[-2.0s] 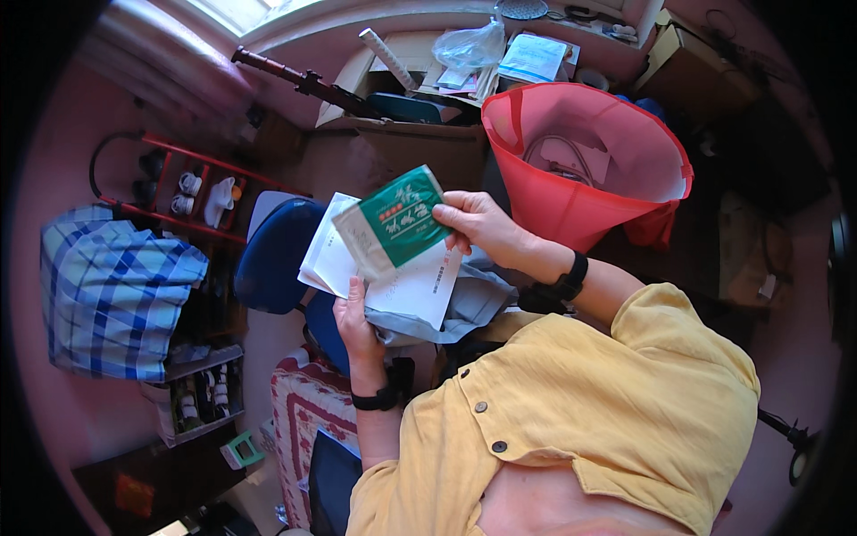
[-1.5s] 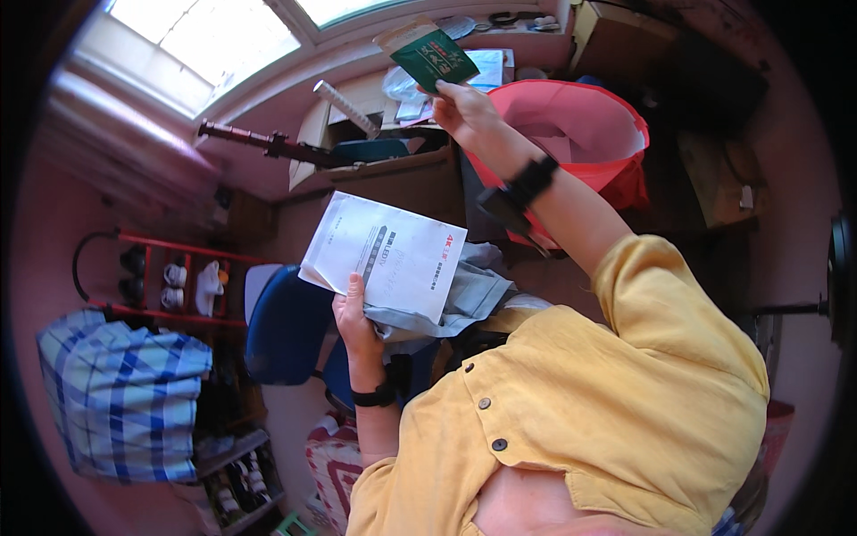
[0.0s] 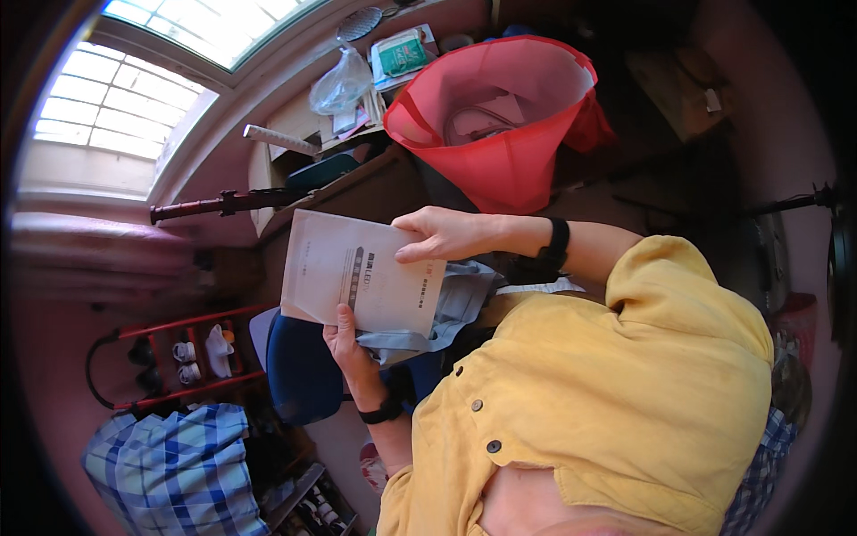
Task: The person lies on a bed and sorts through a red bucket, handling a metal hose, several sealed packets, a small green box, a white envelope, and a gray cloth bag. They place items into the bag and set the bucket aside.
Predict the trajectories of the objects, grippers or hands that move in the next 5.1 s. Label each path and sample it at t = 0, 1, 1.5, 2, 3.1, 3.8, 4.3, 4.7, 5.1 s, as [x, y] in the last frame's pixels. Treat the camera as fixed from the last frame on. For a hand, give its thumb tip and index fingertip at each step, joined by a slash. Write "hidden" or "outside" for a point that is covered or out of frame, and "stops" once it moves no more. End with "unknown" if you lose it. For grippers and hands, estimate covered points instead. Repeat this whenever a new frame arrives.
white TV manual booklet: [363, 273] [414, 187] [416, 186] [405, 195] [328, 343] [342, 355] [360, 351] [358, 362] [355, 365]
gray cloth bag: [449, 308] [502, 233] [504, 220] [493, 238] [441, 349] [412, 374] [428, 388] stops
white and pink cardboard piece: hidden hidden hidden [478, 86] [418, 299] [288, 366] [273, 293] [342, 281] [338, 281]
left hand: [339, 305]/[345, 285] [405, 219]/[411, 218] [411, 216]/[418, 216] [398, 228]/[404, 220] [351, 373]/[351, 359] [368, 392]/[346, 373] [377, 388]/[382, 382] [378, 395]/[384, 395] [376, 398]/[384, 398]
right hand: [394, 259]/[392, 253] [481, 117]/[481, 118] [480, 105]/[473, 109] [492, 78]/[493, 72] [394, 294]/[390, 294] [323, 339]/[321, 332] [293, 295]/[296, 290] [372, 278]/[358, 286] [368, 264]/[332, 247]

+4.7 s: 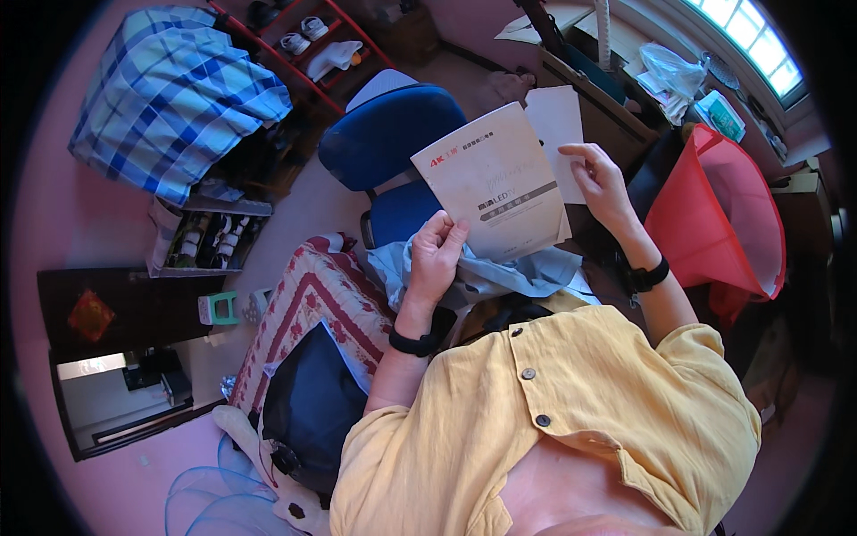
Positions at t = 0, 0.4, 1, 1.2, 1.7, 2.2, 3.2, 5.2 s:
white TV manual booklet: [491, 184] [487, 182] [519, 160] [516, 158] [510, 153] [511, 152] [501, 152] [458, 176]
gray cloth bag: [495, 275] [495, 272] [533, 254] [531, 252] [520, 251] [516, 253] [517, 259] [552, 263]
white and pink cardboard piece: [558, 134] [554, 130] [604, 136] [617, 141] [585, 210] [583, 216] [572, 229] [594, 211]
left hand: [466, 221]/[468, 228] [461, 221]/[464, 230] [488, 200]/[490, 210] [486, 198]/[488, 209] [485, 196]/[488, 205] [487, 197]/[490, 203] [480, 197]/[484, 206] [481, 189]/[500, 182]
right hand: [577, 163]/[562, 152] [585, 154]/[586, 112] [620, 151]/[607, 138] [617, 135]/[598, 136] [571, 167]/[550, 158] [575, 172]/[554, 155] [574, 183]/[558, 152] [572, 193]/[550, 195]

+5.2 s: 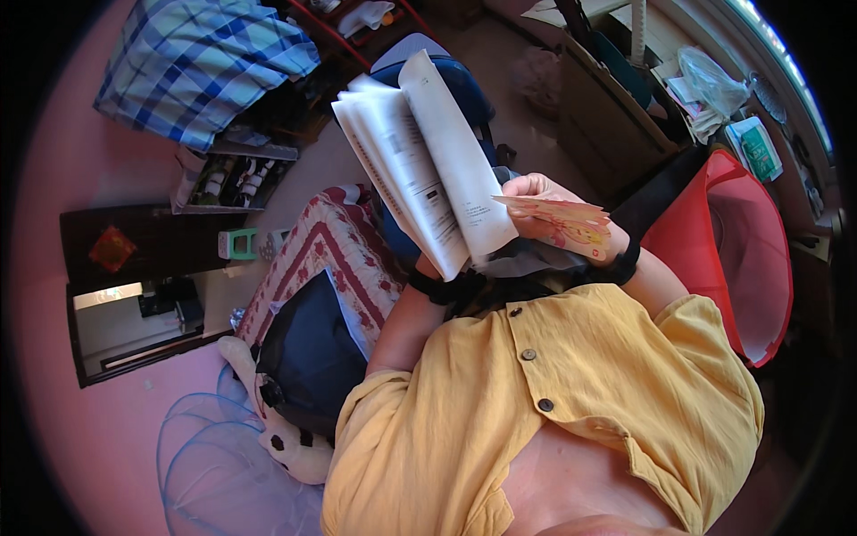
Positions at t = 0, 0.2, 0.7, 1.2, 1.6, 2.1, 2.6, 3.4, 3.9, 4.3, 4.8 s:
white TV manual booklet: [426, 167] [423, 169] [443, 144] [525, 118] [594, 153] [748, 397] [735, 406] [759, 394] stops
gray cloth bag: [522, 260] [517, 263] [517, 252] [528, 290] [537, 329] [549, 386] [614, 415] [633, 437] [622, 446] [579, 420] [527, 386]
white and pink cardboard piece: [557, 224] [555, 213] [560, 195] [529, 251] [533, 313] [588, 479] [701, 445] [690, 393] [684, 426] [636, 381] [569, 368]
left hand: [460, 177]/[483, 170] [452, 174]/[476, 166] [443, 173]/[468, 167] [482, 156]/[491, 153] [512, 198]/[530, 185] [584, 311]/[613, 303] [648, 357]/[662, 349] [662, 393]/[671, 382] [647, 427]/[655, 416] [627, 353]/[624, 364] [526, 329]/[549, 315]
right hand: [536, 201]/[510, 200] [546, 190]/[505, 186] [549, 201]/[517, 188] [562, 189]/[557, 179] [609, 286]/[614, 263] [672, 465]/[679, 455] [702, 435]/[704, 426] [708, 398]/[711, 389] [718, 433]/[702, 428] [609, 429]/[661, 407] [578, 372]/[589, 375]

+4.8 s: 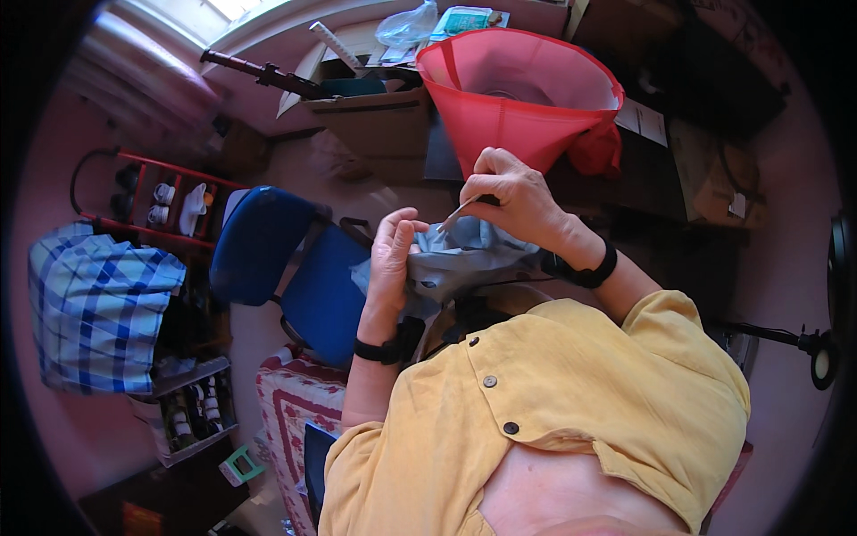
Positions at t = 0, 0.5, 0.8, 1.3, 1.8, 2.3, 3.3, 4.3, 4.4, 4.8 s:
gray cloth bag: [462, 261] [416, 267] [403, 201] [391, 147] [391, 120] [385, 111] [381, 109] [384, 124] [380, 121] [372, 118]
white and pink cardboard piece: [458, 214] [379, 225] [339, 165] [343, 120] [367, 87] [371, 79] hidden hidden hidden hidden
clear plastic bag with leaflets: [407, 29] [407, 29] [407, 29] [407, 29] [407, 29] [407, 29] [360, 50] [341, 83] [337, 83] [318, 86]
bundle of beige paper scraps: hidden hidden hidden [415, 55] [415, 55] hidden hidden [455, 70] [462, 70] [382, 43]
left hand: [407, 221]/[424, 216] [373, 230]/[384, 223] [330, 180]/[339, 179] [334, 132]/[342, 130] [358, 93]/[367, 94] [361, 84]/[371, 86] [354, 81]/[366, 76] [335, 101]/[348, 98] [332, 101]/[345, 97] [321, 100]/[331, 95]
right hand: [467, 211]/[470, 201] [361, 199]/[364, 187] [293, 93]/[306, 80] [378, 43]/[388, 36] [424, 77]/[393, 55] [410, 58]/[393, 43] [373, 71]/[345, 64] [436, 66]/[430, 64] [436, 66]/[433, 64] [349, 45]/[355, 49]

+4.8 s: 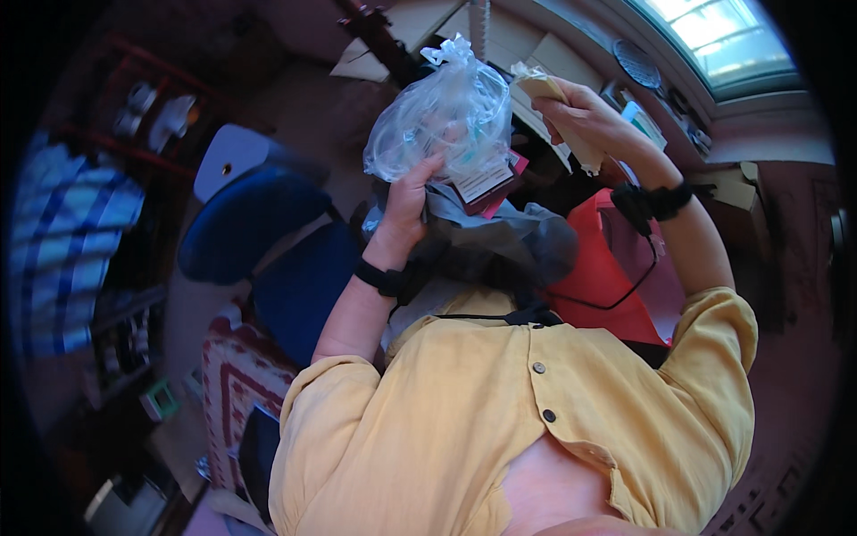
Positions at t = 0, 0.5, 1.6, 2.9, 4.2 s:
gray cloth bag: [495, 241] [493, 280] [377, 377] [332, 390] [392, 490]
clear plastic bag with leaflets: [442, 123] [390, 252] [304, 284] hidden hidden
bundle of beige paper scraps: [556, 110] [431, 140] [354, 254] hidden hidden
left hand: [436, 154]/[448, 141] [399, 253]/[391, 224] [326, 392]/[342, 380] [269, 434]/[274, 417] [329, 520]/[290, 513]
right hand: [536, 108]/[533, 110] [422, 190]/[420, 153] [327, 264]/[342, 261] [313, 318]/[304, 306] outside/[282, 522]

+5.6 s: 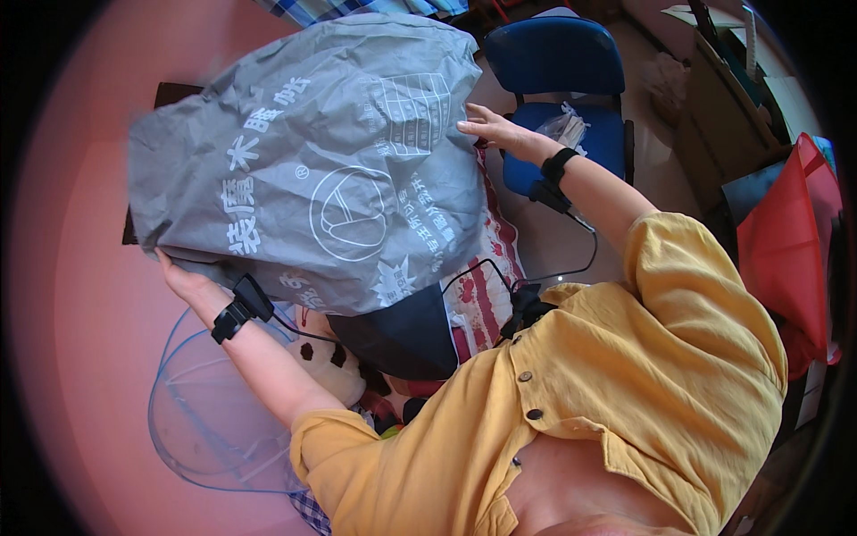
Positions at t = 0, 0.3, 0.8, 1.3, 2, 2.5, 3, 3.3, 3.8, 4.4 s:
gray cloth bag: [321, 167] [377, 163] [449, 179] [445, 138] [423, 199] [421, 178] [433, 180] [435, 186] [414, 233] [462, 173]
left hand: [157, 244]/[173, 223] [214, 255]/[229, 244] [267, 231]/[280, 225] [321, 232]/[328, 225] [334, 130]/[349, 115] [354, 97]/[371, 88] [364, 189]/[366, 189] [399, 229]/[406, 217] [372, 237]/[350, 235] [411, 205]/[364, 172]
right hand: [462, 125]/[469, 111] [500, 73]/[497, 74] [562, 56]/[560, 53] [622, 82]/[624, 84] [460, 175]/[417, 151] [482, 209]/[448, 215] [449, 135]/[433, 130] [439, 141]/[429, 134] [444, 187]/[378, 156] [519, 149]/[465, 137]

